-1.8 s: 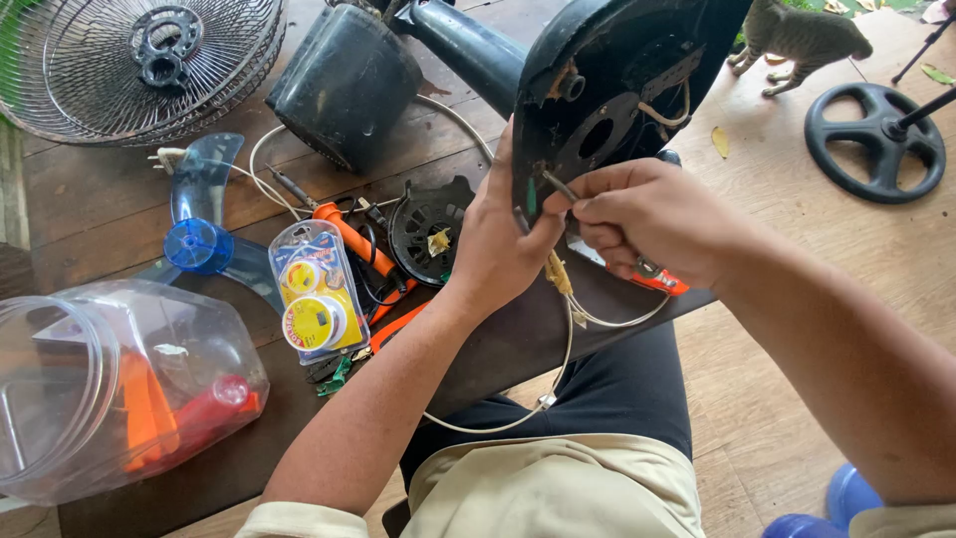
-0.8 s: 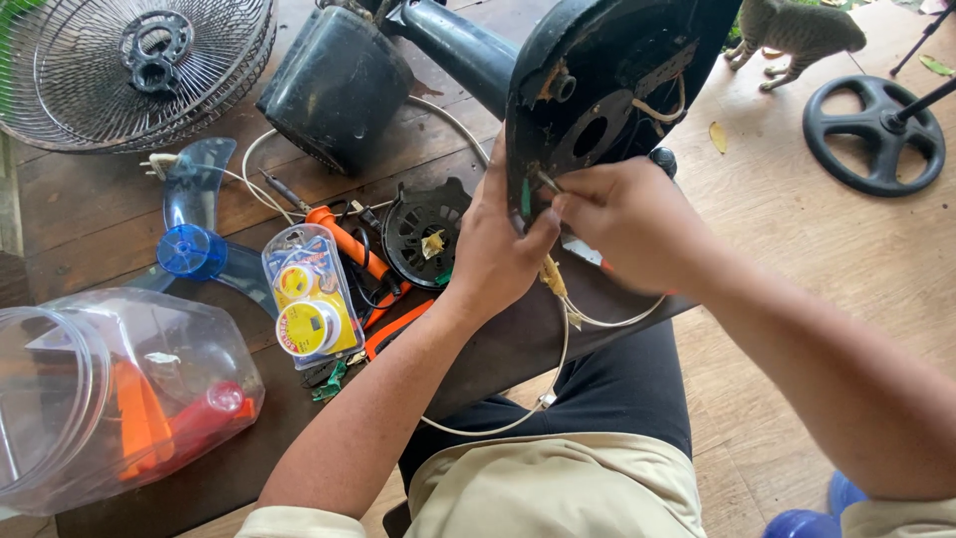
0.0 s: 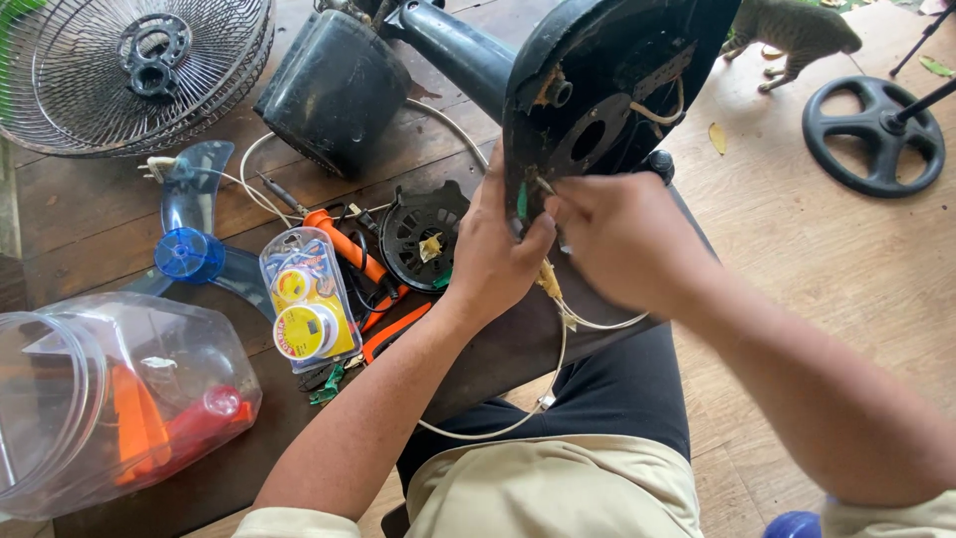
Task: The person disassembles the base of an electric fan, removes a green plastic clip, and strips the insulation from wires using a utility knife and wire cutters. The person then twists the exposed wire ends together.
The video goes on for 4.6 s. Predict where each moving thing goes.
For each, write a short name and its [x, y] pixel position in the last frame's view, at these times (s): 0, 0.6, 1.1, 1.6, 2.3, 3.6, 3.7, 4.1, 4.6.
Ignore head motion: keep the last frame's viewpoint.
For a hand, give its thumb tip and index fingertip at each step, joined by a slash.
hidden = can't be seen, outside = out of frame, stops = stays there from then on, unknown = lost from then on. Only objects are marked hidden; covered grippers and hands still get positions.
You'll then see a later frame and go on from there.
metal T-handle screwdriver: [556, 194] [597, 235] [560, 197] [603, 238] [602, 237] [585, 254] stops
left hand: [542, 217]/[503, 125] [541, 213]/[506, 120] [545, 211]/[507, 126] [539, 215]/[511, 124] [550, 209]/[505, 123] [555, 221]/[513, 124] [551, 207]/[494, 125] [536, 206]/[559, 171] [550, 178]/[552, 151]
right hand: [559, 204]/[554, 190] [574, 184]/[535, 203] [558, 208]/[562, 207] [565, 188]/[542, 210] [557, 195]/[555, 219] [546, 226]/[567, 239] [548, 221]/[570, 235] [583, 203]/[563, 250] [580, 240]/[588, 262]

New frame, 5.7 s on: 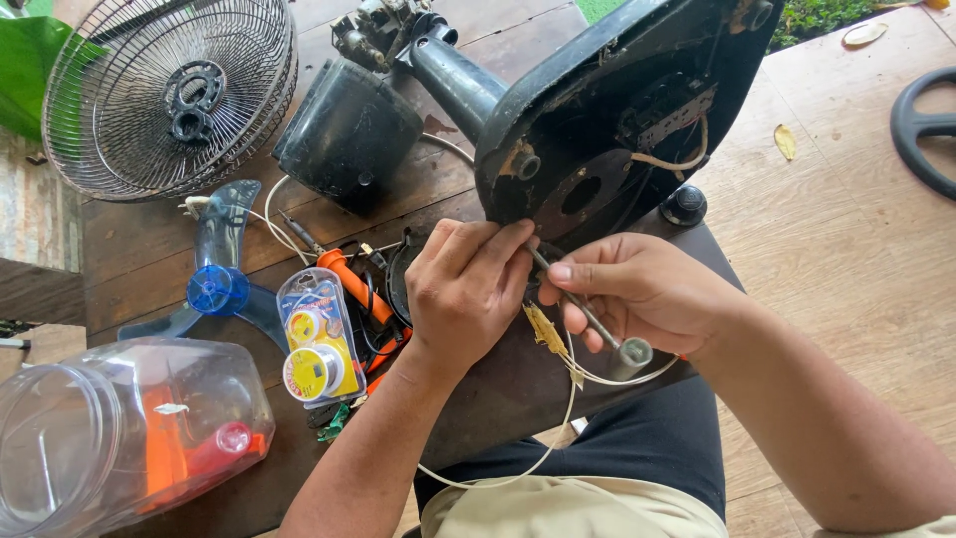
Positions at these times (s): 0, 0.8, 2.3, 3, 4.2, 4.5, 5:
metal T-handle screwdriver: [590, 314] [608, 364] [550, 427] [555, 428] [612, 414] [598, 334] [555, 287]
round black slotted motor cover: [400, 278] [400, 278] [389, 271] [415, 205] stops
left hand: [527, 243]/[526, 219] [540, 229]/[514, 240] [358, 326]/[351, 327] [388, 269]/[389, 261] [316, 230]/[325, 216] [502, 281]/[438, 174] [504, 257]/[488, 180]
right hand: [561, 266]/[552, 297] [576, 321]/[587, 335] [532, 402]/[525, 425] [534, 401]/[527, 426] [598, 367]/[576, 354] [600, 325]/[573, 288] [558, 299]/[533, 254]

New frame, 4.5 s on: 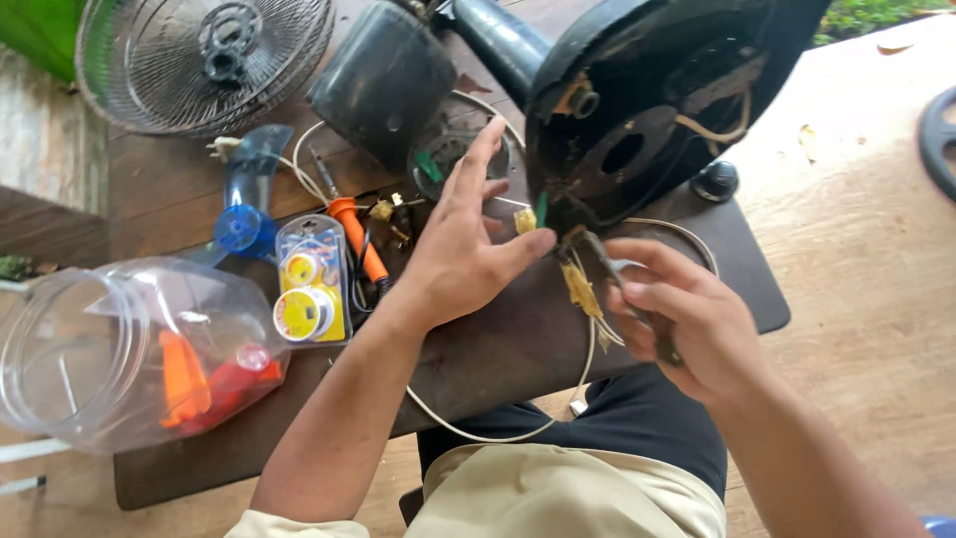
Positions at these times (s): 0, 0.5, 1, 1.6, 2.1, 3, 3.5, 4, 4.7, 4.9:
metal T-handle screwdriver: [630, 299] [594, 247] [592, 249] [608, 264] [568, 226] [618, 272] [591, 239] [612, 272] [600, 276] [599, 254]
left hand: [543, 235]/[492, 121] [547, 212]/[538, 134] [548, 212]/[540, 136] [550, 220]/[536, 134] [549, 222]/[533, 137] [564, 225]/[571, 190] [567, 220]/[585, 194] [568, 218]/[585, 192] [568, 221]/[589, 192] [569, 226]/[590, 199]
right hand: [634, 289]/[608, 253] [596, 258]/[574, 214] [595, 262]/[573, 217] [596, 246]/[570, 215] [576, 236]/[559, 219] [658, 253]/[597, 218] [614, 256]/[602, 152] [631, 261]/[579, 242] [608, 285]/[568, 250] [605, 265]/[576, 231]

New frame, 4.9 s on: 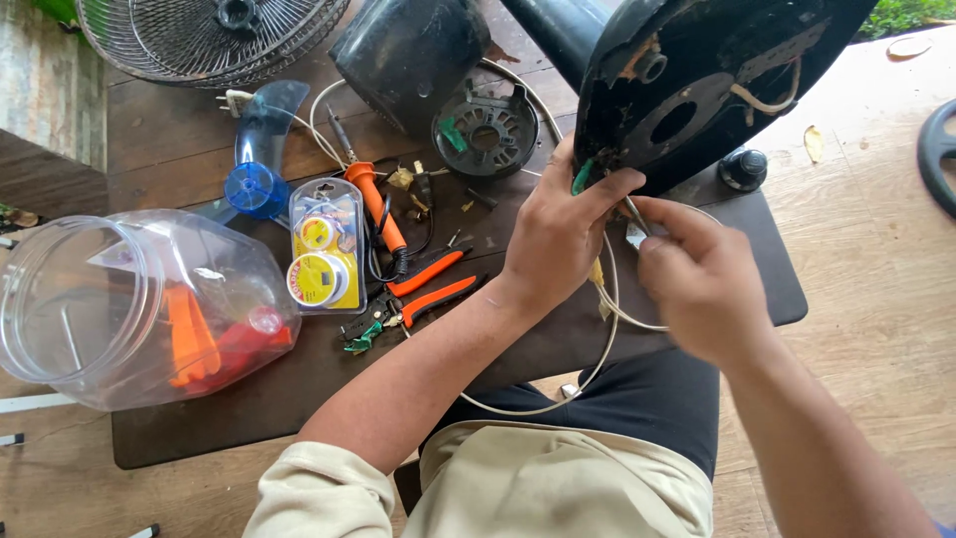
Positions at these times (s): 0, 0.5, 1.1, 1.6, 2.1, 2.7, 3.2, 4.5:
metal T-handle screwdriver: [645, 227] [665, 246] [669, 249] [666, 256] [649, 253] [654, 238] [650, 215] [661, 246]
left hand: [613, 199]/[643, 169] [610, 202]/[644, 167] [612, 198]/[649, 168] [614, 196]/[646, 168] [619, 199]/[641, 172] [615, 192]/[595, 128] [613, 197]/[589, 151] [609, 190]/[595, 141]
right hand: [653, 237]/[621, 204] [697, 228]/[628, 198] [684, 245]/[668, 205] [702, 234]/[652, 211] [638, 279]/[625, 213] [683, 250]/[676, 195] [680, 226]/[666, 200] [633, 205]/[636, 238]

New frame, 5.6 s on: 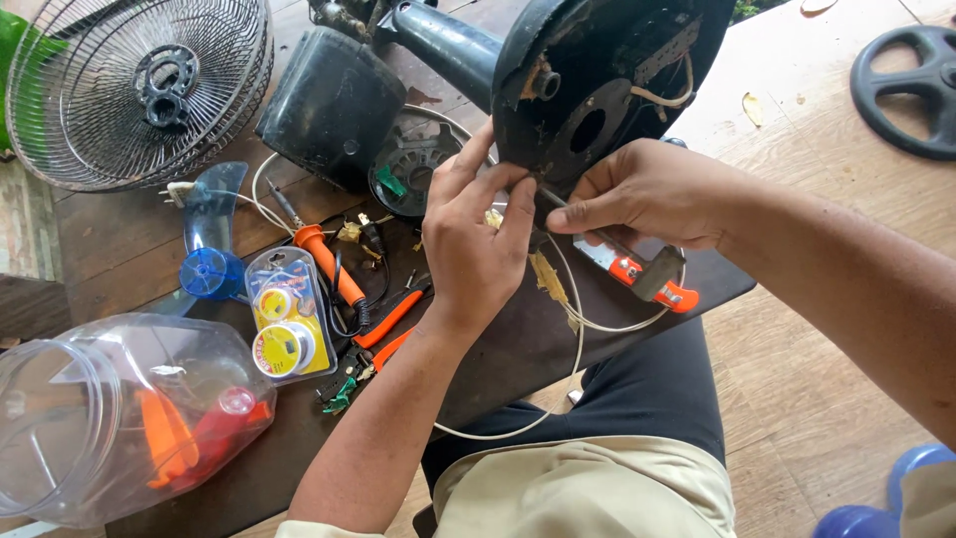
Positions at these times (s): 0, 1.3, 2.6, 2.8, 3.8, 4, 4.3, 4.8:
metal T-handle screwdriver: [612, 244] [602, 245] [542, 314] [505, 330] [656, 390] [738, 283] [683, 228] [692, 213]
small black cord clamp: hidden hidden [518, 303] [483, 325] [382, 270] stops
left hand: [528, 185]/[524, 173] [526, 177]/[522, 165] [510, 316]/[505, 299] [480, 338]/[470, 322] [379, 271]/[384, 250] [290, 260]/[295, 232] [290, 270]/[299, 245] [366, 277]/[371, 260]
right hand: [556, 218]/[578, 231] [544, 216]/[555, 219] [532, 337]/[537, 310] [503, 342]/[501, 328] [657, 341]/[634, 323] [801, 261]/[760, 276] [704, 216]/[719, 201] [687, 205]/[672, 193]

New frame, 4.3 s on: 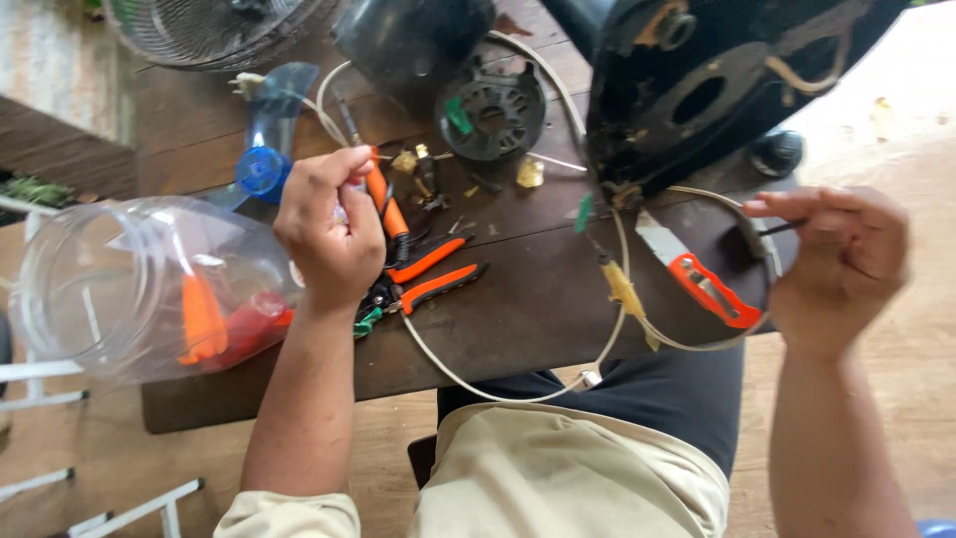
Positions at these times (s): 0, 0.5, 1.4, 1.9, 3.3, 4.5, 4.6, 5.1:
metal T-handle screwdriver: [769, 233] [789, 217] [777, 209] [764, 218] [825, 198] stops
white power cord with green and yellow taped splices: [623, 290] [623, 290] [614, 317] [620, 310] [647, 363] [650, 302] [650, 302] [644, 317]
left hand: [348, 179]/[362, 153] [420, 203]/[430, 186] [558, 255]/[566, 259] [570, 262]/[560, 230] [590, 351]/[594, 321] [649, 291]/[656, 280] [651, 295]/[656, 282] [641, 287]/[650, 277]
right hand: [799, 225]/[824, 212] [784, 208]/[769, 191] [754, 203]/[762, 170] [742, 224]/[769, 176] [622, 388]/[662, 346] [654, 320]/[679, 258] [656, 321]/[689, 253] [666, 304]/[687, 239]

